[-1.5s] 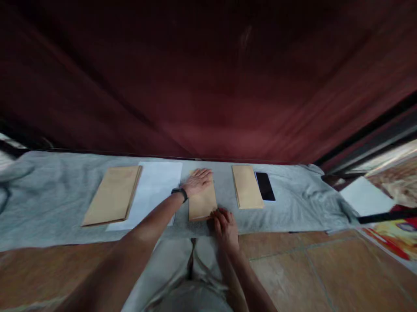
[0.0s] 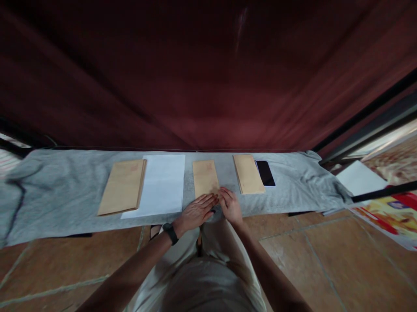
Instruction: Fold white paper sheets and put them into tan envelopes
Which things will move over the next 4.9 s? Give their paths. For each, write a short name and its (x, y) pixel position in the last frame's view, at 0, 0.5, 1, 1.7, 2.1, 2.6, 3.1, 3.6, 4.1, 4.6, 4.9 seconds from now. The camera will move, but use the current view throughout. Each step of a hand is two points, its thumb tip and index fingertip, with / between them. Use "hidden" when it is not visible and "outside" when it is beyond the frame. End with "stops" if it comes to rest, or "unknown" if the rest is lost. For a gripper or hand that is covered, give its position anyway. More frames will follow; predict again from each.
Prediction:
left hand: (213, 214)/(218, 203) (210, 214)/(214, 210) (197, 196)/(195, 188) (207, 190)/(207, 189) (196, 182)/(198, 173) (205, 181)/(204, 171) (220, 197)/(221, 186) (229, 211)/(231, 197) (230, 219)/(230, 201) (225, 217)/(228, 210) (223, 217)/(227, 211)
right hand: (221, 197)/(216, 192) (211, 203)/(207, 194) (210, 210)/(206, 198) (218, 200)/(213, 190) (221, 196)/(217, 196) (220, 204)/(221, 209) (222, 205)/(219, 209) (225, 212)/(222, 216) (232, 197)/(226, 195) (218, 200)/(212, 195) (218, 200)/(212, 195)

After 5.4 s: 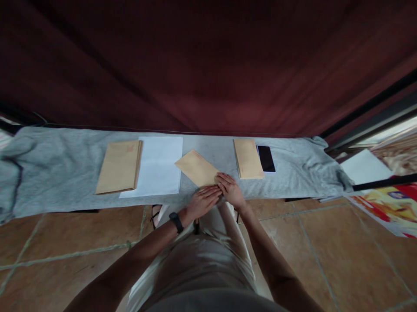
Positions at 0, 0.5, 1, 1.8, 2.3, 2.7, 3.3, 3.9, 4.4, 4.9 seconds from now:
tan envelope: (201, 172) (202, 172) (201, 171) (220, 163) (210, 168) (205, 158) stops
left hand: (217, 199)/(223, 193) (206, 173)/(205, 161) (215, 187)/(217, 174) (203, 179)/(206, 171) (207, 177)/(205, 177) (200, 169)/(199, 163) (199, 171)/(205, 163) (212, 154)/(214, 147) (214, 171)/(218, 162) (208, 185)/(214, 179)
right hand: (219, 184)/(214, 178) (219, 185)/(216, 176) (223, 181)/(219, 172) (237, 164)/(236, 165) (200, 193)/(197, 188) (218, 185)/(215, 176) (216, 187)/(213, 180) stops

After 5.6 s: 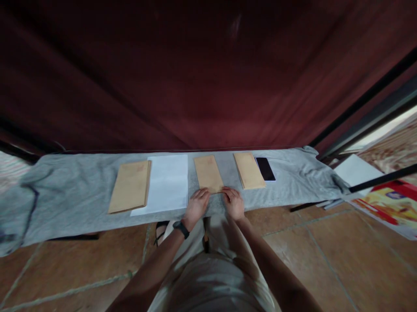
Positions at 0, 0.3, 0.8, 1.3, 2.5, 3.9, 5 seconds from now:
left hand: (209, 197)/(212, 196) (209, 196)/(211, 196) (208, 195)/(210, 194) (207, 193)/(208, 196) (207, 193)/(208, 196) (218, 203)/(220, 191) (211, 206)/(210, 193)
right hand: (225, 194)/(221, 192) (225, 190)/(221, 191) (225, 189)/(223, 189) (224, 189)/(223, 189) (210, 204)/(207, 194) (222, 199)/(219, 190) (211, 201)/(209, 192)

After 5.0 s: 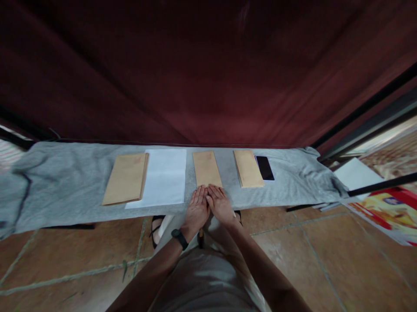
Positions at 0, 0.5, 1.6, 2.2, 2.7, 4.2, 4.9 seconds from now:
left hand: (207, 203)/(207, 189) (209, 203)/(208, 190) (214, 167)/(217, 159) (216, 184)/(220, 176) (219, 196)/(217, 183) (210, 205)/(207, 190) (209, 206)/(206, 189)
right hand: (207, 197)/(206, 189) (215, 198)/(214, 187) (218, 197)/(215, 187) (217, 198)/(215, 187) (217, 197)/(216, 187) (212, 197)/(212, 187) (220, 196)/(220, 186)

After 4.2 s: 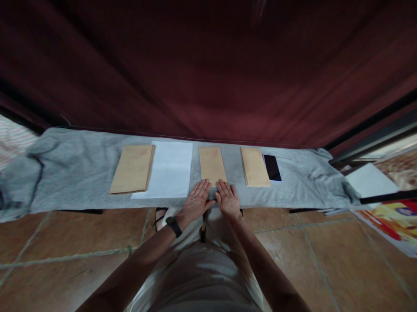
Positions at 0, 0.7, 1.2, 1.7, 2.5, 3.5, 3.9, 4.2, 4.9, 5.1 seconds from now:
tan envelope: (212, 166) (213, 166) (212, 166) (212, 167) (212, 166) (213, 166) (211, 162) (213, 155) (217, 169) (215, 169)
left hand: (214, 202)/(212, 186) (213, 202)/(211, 185) (210, 201)/(208, 184) (212, 201)/(210, 185) (214, 203)/(212, 188) (210, 198)/(210, 186) (212, 195)/(210, 183) (217, 189)/(217, 181) (220, 187)/(218, 185) (215, 187)/(212, 184)
right hand: (216, 194)/(216, 183) (224, 193)/(225, 183) (206, 195)/(204, 183) (211, 197)/(212, 184) (223, 193)/(226, 182) (224, 182)/(226, 181) (218, 178)/(215, 186) (226, 180)/(223, 171) (219, 194)/(216, 185) (223, 194)/(219, 186)

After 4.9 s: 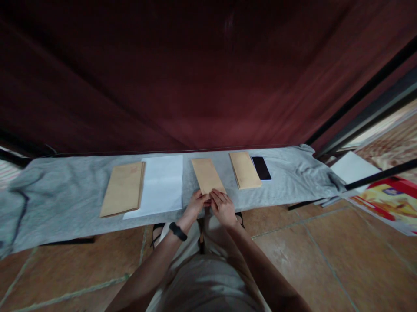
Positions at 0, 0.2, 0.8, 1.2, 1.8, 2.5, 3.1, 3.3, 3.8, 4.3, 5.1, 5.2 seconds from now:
left hand: (212, 194)/(210, 192) (208, 195)/(205, 192) (205, 172)/(206, 165) (212, 170)/(213, 162) (216, 182)/(218, 172) (218, 199)/(224, 190) (218, 207)/(224, 195) (218, 208)/(224, 196) (218, 212)/(221, 199) (210, 217)/(212, 200) (198, 207)/(209, 202) (198, 205)/(208, 199)
right hand: (213, 201)/(209, 193) (217, 201)/(212, 193) (219, 204)/(213, 195) (219, 204)/(213, 195) (220, 203)/(215, 195) (221, 202)/(217, 199) (219, 204)/(217, 191) (217, 204)/(215, 192) stops

